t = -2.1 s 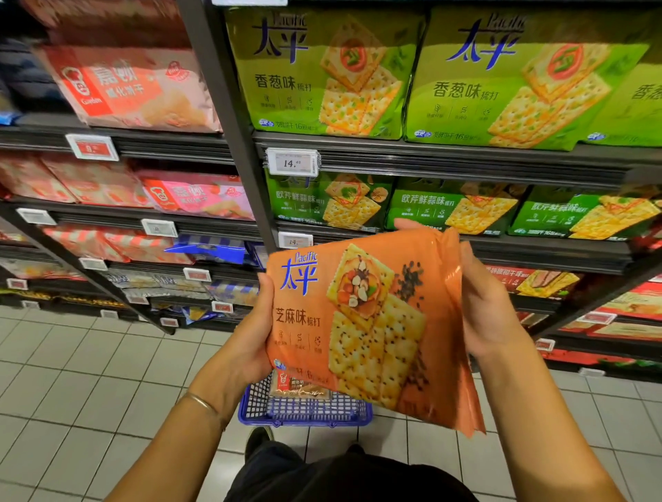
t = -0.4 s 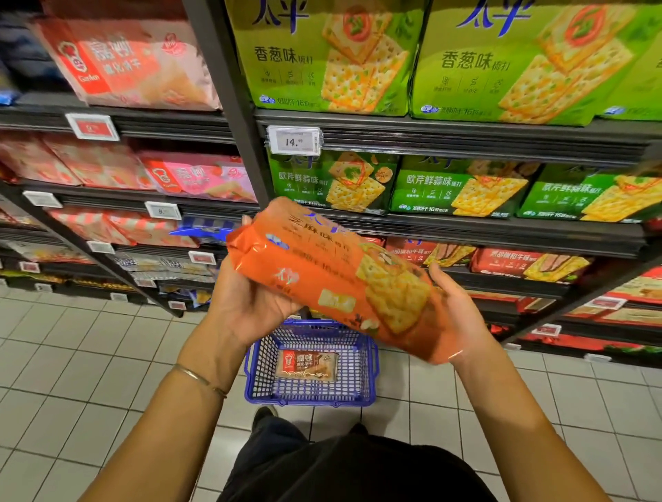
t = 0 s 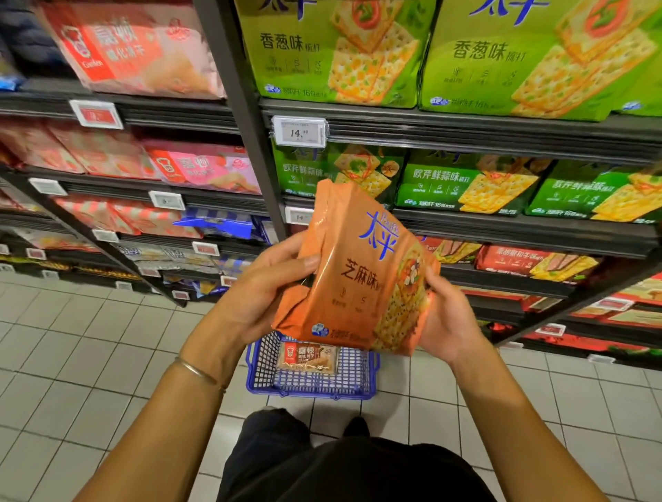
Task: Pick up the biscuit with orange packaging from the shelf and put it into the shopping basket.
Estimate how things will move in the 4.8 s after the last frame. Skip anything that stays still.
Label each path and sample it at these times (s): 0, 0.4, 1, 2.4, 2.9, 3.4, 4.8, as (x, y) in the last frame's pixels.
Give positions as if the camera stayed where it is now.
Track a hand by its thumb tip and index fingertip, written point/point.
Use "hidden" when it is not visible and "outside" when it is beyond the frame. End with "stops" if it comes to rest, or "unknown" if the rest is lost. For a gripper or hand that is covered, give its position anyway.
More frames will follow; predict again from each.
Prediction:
orange sesame cracker pack: (357, 274) (366, 267) (327, 238) outside hidden hidden hidden
left hand: (331, 268)/(342, 245) (272, 233)/(308, 241) (260, 237)/(299, 267) outside unknown
right hand: (422, 264)/(393, 267) (429, 261)/(425, 248) (387, 197)/(377, 178) unknown

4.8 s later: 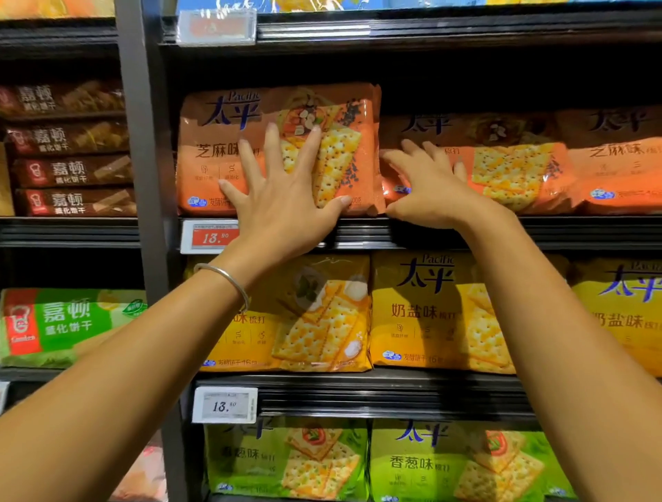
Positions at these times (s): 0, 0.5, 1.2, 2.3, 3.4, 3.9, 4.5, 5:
orange sesame cracker pack: (279, 150) (284, 155) (291, 156) (301, 169) hidden hidden hidden hidden
orange sesame cracker pack: (478, 171) (478, 171) (512, 173) (603, 179) outside outside outside hidden
left hand: (348, 196)/(314, 122) (377, 187)/(313, 133) (380, 176)/(347, 165) (419, 158)/(423, 175) outside outside outside unknown
right hand: (380, 211)/(379, 148) (394, 183)/(397, 134) (403, 179)/(395, 153) (510, 235)/(503, 216) outside outside outside outside

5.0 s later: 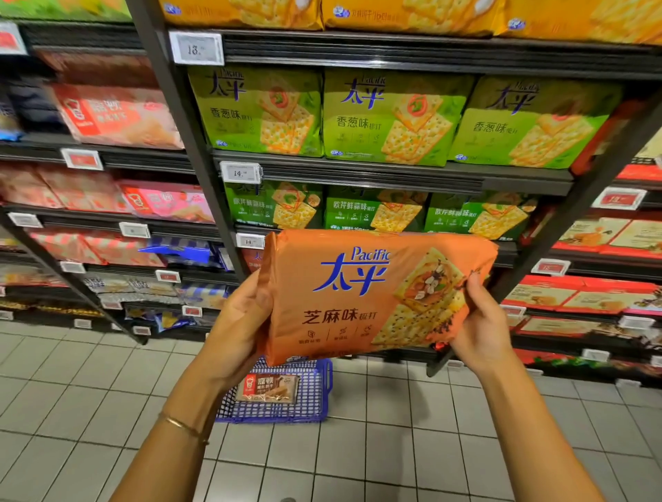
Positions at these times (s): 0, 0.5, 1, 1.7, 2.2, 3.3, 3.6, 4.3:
orange sesame cracker pack: (372, 295) (355, 279) (332, 289) (365, 297) (393, 300) (393, 333) (379, 330) (294, 308)
left hand: (283, 284)/(295, 262) (365, 298)/(327, 238) (327, 252)/(309, 225) (322, 287)/(346, 289) (350, 293)/(373, 295) (326, 313)/(346, 325) (326, 305)/(334, 319) (266, 285)/(258, 284)
right hand: (463, 267)/(436, 259) (386, 299)/(344, 304) (396, 309)/(351, 323) (423, 291)/(398, 286) (454, 293)/(430, 293) (447, 339)/(452, 307) (431, 332)/(442, 314) (351, 290)/(336, 299)

